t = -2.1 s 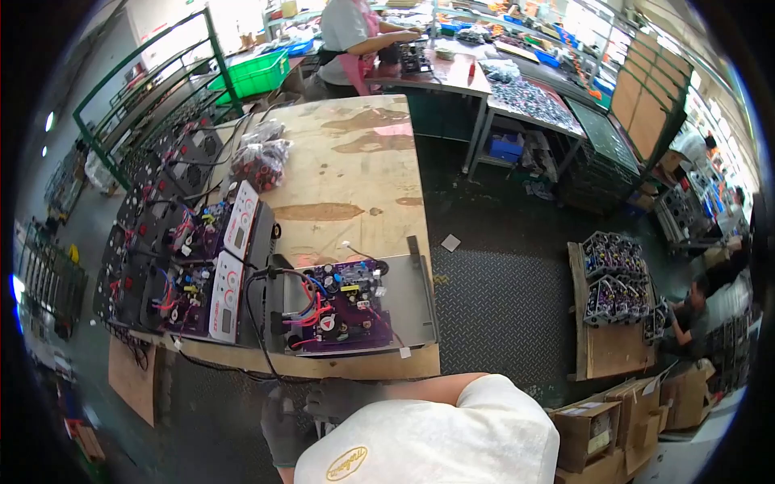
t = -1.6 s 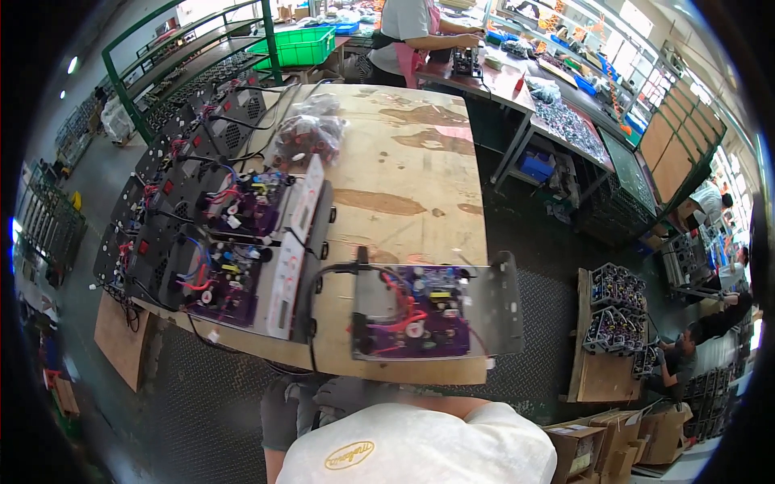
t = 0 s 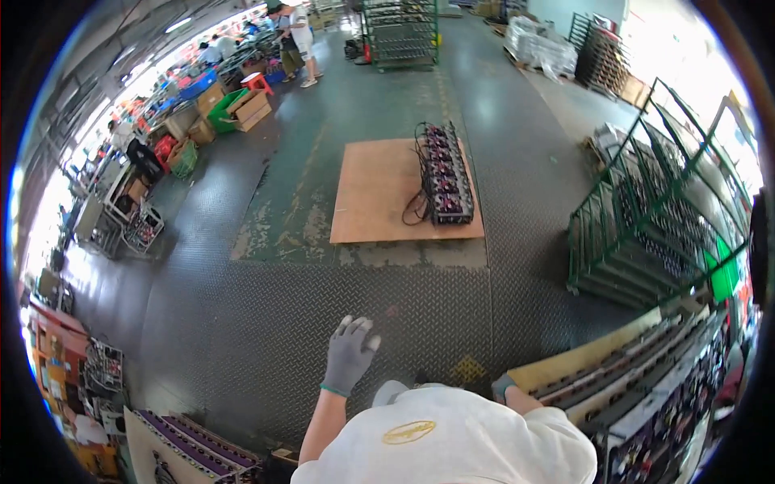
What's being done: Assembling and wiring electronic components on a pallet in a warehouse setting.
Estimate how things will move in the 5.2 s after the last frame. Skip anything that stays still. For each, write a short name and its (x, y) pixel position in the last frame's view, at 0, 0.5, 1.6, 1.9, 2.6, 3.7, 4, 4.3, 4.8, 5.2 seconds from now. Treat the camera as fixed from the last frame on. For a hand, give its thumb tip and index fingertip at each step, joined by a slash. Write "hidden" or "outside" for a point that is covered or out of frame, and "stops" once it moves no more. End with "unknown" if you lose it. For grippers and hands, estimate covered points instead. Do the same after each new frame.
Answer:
left hand: (375, 341)/(369, 326) (373, 237)/(368, 227) (489, 162)/(483, 163) (482, 150)/(476, 152) (480, 196)/(469, 192) (468, 210)/(461, 197) stops
right hand: (493, 389)/(494, 385) (470, 303)/(471, 308) (548, 211)/(548, 215) (534, 195)/(536, 200) (502, 188)/(503, 191) (471, 204)/(470, 212) stops

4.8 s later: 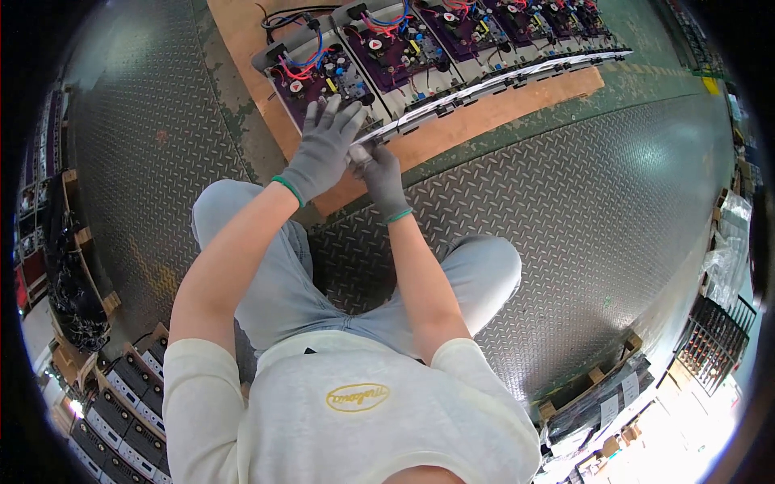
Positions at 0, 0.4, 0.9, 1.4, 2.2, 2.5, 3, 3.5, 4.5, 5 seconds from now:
right hand: (354, 147)/(354, 154) (354, 146)/(353, 150) (370, 173)/(365, 178) (367, 143)/(381, 139) (388, 132)/(368, 155) (373, 138)/(376, 142) (385, 134)/(376, 142) (389, 138)/(375, 154) (399, 140)/(398, 146) (444, 100)/(430, 109)

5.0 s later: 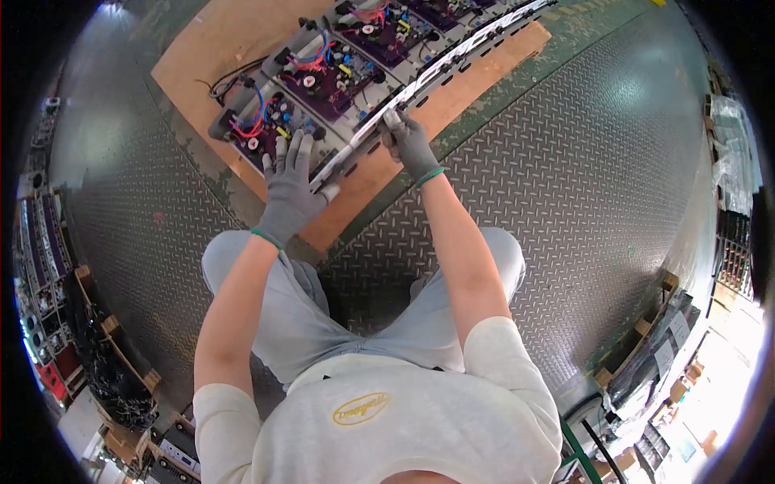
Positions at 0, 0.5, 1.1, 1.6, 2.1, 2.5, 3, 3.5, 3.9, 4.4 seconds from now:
left hand: (326, 182)/(310, 134) (358, 132)/(368, 89) (361, 131)/(371, 89) (359, 132)/(369, 87) (361, 133)/(370, 88) (363, 130)/(373, 87) (364, 133)/(372, 89) (375, 124)/(360, 81) (338, 150)/(325, 115) (340, 148)/(326, 113)
right hand: (387, 111)/(380, 123) (379, 112)/(370, 125) (374, 121)/(367, 128) (406, 119)/(391, 136) (402, 101)/(393, 114) (393, 102)/(391, 116) (408, 126)/(397, 143) (356, 172)/(352, 178) (334, 184)/(339, 169) (336, 172)/(338, 184)

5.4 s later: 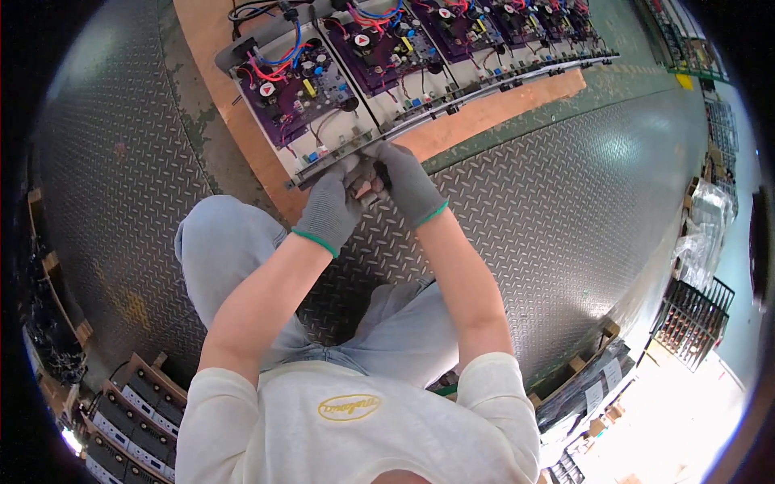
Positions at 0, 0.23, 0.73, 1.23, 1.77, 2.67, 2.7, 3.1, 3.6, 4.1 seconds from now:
left hand: (352, 156)/(363, 154) (355, 156)/(365, 153) (354, 151)/(365, 144) (357, 157)/(368, 152) (314, 159)/(344, 157) (315, 162)/(341, 159) (319, 164)/(344, 161) (347, 178)/(373, 178) (372, 185)/(383, 184) (381, 203)/(392, 209)
right hand: (370, 144)/(363, 158) (374, 154)/(375, 152) (376, 156)/(379, 152) (377, 152)/(376, 155) (352, 162)/(368, 159) (370, 166)/(368, 178) (377, 164)/(371, 175) (360, 195)/(362, 192) (431, 167)/(428, 153) (462, 134)/(456, 128)

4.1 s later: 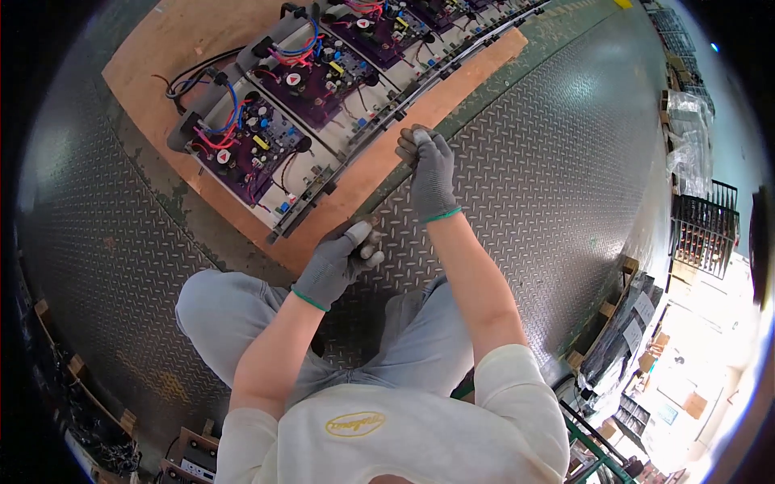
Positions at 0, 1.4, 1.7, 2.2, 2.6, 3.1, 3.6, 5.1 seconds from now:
left hand: (360, 226)/(372, 228) (367, 241)/(375, 237) (367, 233)/(375, 223) (382, 114)/(381, 89) (377, 111)/(376, 87) (377, 108)/(378, 86) (370, 114)/(377, 90) (379, 113)/(386, 90)
right hand: (417, 133)/(411, 129) (395, 107)/(390, 110) (390, 104)/(375, 121) (383, 104)/(367, 114) (380, 106)/(370, 113) (374, 98)/(361, 118) (372, 116)/(377, 118) (381, 112)/(377, 112)

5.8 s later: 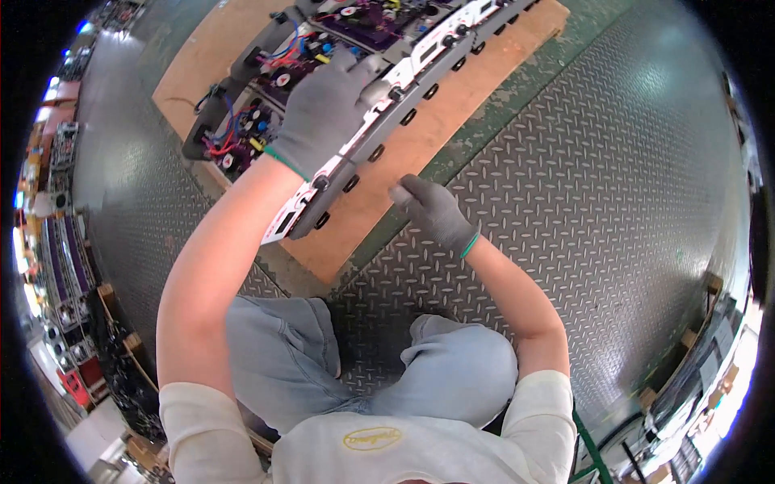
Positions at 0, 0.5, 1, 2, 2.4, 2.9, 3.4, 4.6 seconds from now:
left hand: (374, 85)/(372, 62) (292, 202)/(284, 172) (295, 209)/(289, 194) (306, 243)/(327, 302) (172, 397)/(200, 414) outside outside unknown
right hand: (397, 189)/(404, 194) (317, 197)/(343, 179) (320, 190)/(338, 188) (353, 252)/(328, 230) outside unknown

